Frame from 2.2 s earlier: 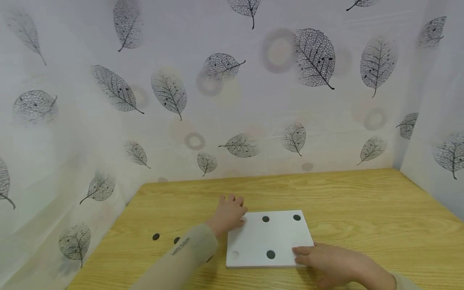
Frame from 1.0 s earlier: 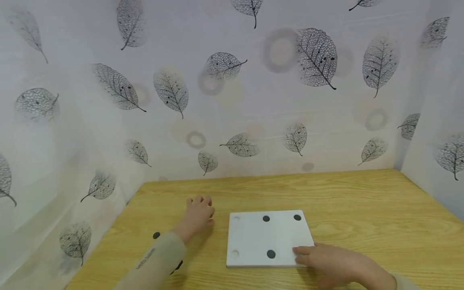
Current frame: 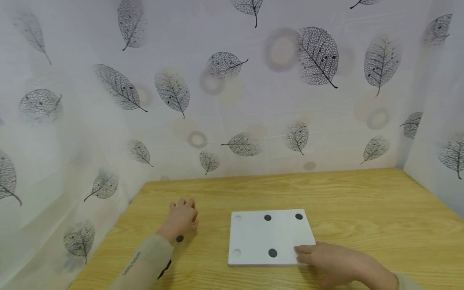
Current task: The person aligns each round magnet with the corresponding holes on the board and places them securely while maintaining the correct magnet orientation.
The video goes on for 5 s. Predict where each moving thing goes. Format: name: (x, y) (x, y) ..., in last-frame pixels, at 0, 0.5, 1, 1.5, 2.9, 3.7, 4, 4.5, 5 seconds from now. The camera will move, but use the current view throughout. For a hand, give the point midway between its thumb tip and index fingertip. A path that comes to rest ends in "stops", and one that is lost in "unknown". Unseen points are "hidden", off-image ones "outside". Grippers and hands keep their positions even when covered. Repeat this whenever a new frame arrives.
round black magnet: (180, 238) (180, 238) (180, 238) (180, 237) (181, 237) (184, 234) (188, 232) (194, 231) (201, 227)
left hand: (194, 226) (191, 228) (183, 237) (178, 240) (177, 240) (181, 237) (184, 236) (191, 234) (200, 231)

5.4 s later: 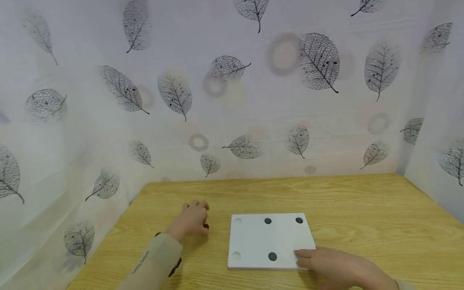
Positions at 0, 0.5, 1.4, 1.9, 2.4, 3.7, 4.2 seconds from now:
round black magnet: (206, 226) (209, 226) (213, 225) (217, 223) (220, 222) (231, 220) (233, 220)
left hand: (204, 231) (207, 230) (211, 229) (215, 227) (218, 225) (228, 224) (231, 224)

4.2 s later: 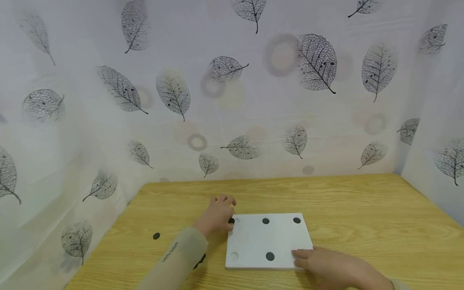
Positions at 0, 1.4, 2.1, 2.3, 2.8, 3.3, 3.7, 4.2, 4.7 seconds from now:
left hand: (229, 225) (234, 225) (233, 226) (233, 226) (233, 226) (234, 231) (230, 240) (227, 243) (222, 241)

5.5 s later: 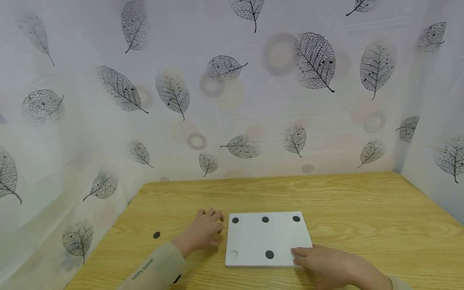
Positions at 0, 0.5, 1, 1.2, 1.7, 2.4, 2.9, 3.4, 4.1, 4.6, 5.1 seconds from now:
left hand: (218, 241) (213, 241) (209, 243) (207, 243) (204, 241) (197, 241) (194, 240) (191, 241) stops

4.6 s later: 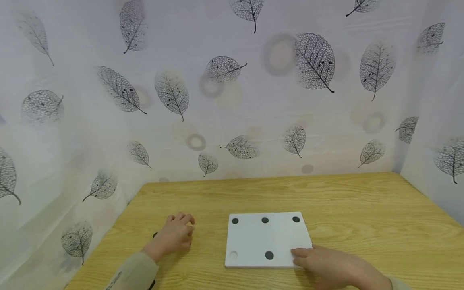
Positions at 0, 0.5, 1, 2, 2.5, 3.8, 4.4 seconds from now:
left hand: (189, 242) (188, 242) (188, 241) (185, 241) (184, 241) (181, 241) (179, 240)

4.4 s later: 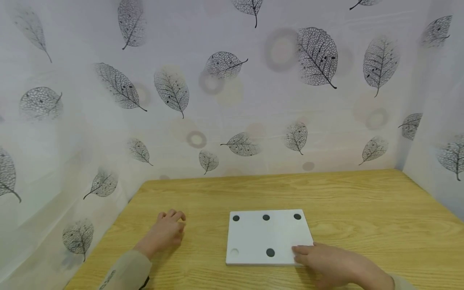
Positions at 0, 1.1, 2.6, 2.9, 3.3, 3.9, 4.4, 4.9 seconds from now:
left hand: (180, 238) (175, 236) (170, 236) (169, 236) (166, 236) (161, 235) stops

